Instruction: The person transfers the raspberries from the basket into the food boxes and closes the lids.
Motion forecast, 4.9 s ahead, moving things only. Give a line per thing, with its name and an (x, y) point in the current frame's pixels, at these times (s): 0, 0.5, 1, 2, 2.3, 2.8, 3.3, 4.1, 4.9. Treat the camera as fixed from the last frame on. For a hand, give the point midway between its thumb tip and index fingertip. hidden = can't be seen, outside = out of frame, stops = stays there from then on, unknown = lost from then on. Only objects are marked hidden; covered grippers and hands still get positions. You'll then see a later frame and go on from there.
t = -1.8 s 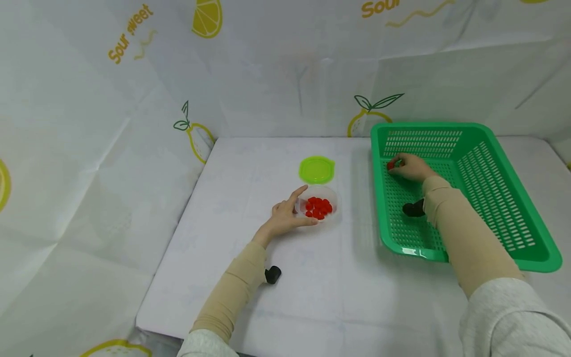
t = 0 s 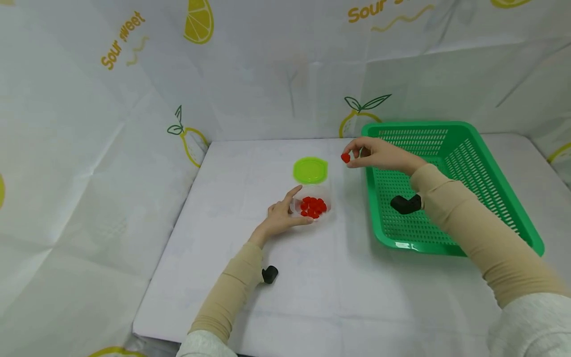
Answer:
red raspberry: (345, 158) (317, 173) (308, 199) hidden hidden hidden hidden hidden hidden
left hand: (314, 203) (314, 203) (313, 203) (312, 202) (310, 196) (299, 162) (293, 161) (294, 160) (302, 166)
right hand: (353, 160) (325, 177) (317, 200) (318, 208) (317, 193) (325, 154) (331, 163) (332, 162) (335, 160)

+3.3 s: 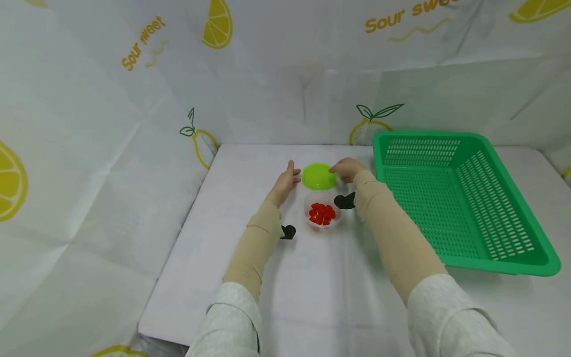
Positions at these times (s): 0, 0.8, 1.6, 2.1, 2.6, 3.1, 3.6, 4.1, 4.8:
lime green round lid: (319, 177) (320, 177) (325, 171) (325, 193) (325, 206) stops
left hand: (304, 166) (304, 165) (314, 171) (314, 192) (316, 205) stops
right hand: (341, 169) (342, 168) (346, 166) (348, 186) (346, 202) stops

